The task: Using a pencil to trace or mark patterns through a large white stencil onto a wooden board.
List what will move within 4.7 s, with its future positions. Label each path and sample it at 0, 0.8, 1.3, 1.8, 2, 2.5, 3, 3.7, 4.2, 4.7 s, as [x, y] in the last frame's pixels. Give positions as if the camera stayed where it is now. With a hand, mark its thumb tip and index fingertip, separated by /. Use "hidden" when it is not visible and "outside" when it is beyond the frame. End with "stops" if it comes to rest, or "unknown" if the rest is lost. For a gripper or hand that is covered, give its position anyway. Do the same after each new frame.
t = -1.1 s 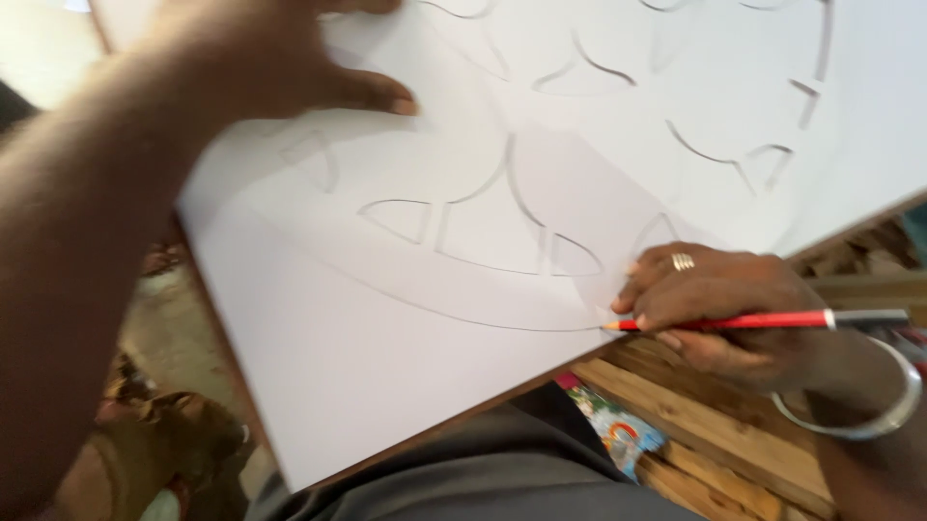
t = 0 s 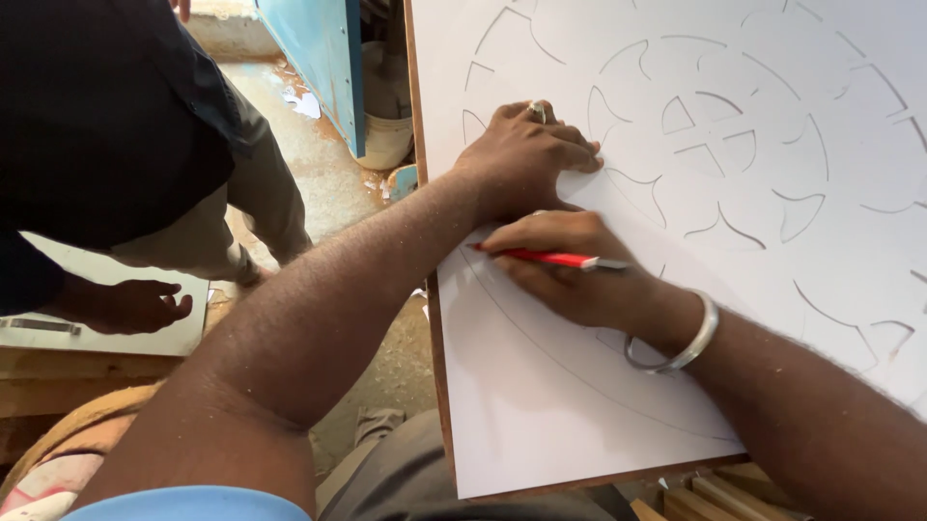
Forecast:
red pencil with black end: [547, 258] [651, 157] [526, 124] [473, 155] [466, 144] [453, 52] outside outside outside hidden
left hand: [591, 231]/[594, 162] [610, 219]/[585, 157] [607, 222]/[572, 166] [603, 227]/[562, 203] [599, 233]/[558, 212] [596, 233]/[561, 167] [597, 228]/[561, 164] [602, 223]/[566, 162] [609, 228]/[573, 165] [612, 235]/[579, 167]
right hand: [510, 263]/[497, 245] [626, 162]/[619, 136] [497, 153]/[481, 161] [449, 191]/[439, 199] [445, 180]/[434, 189] [425, 80]/[425, 88] outside/[463, 2] outside outside outside

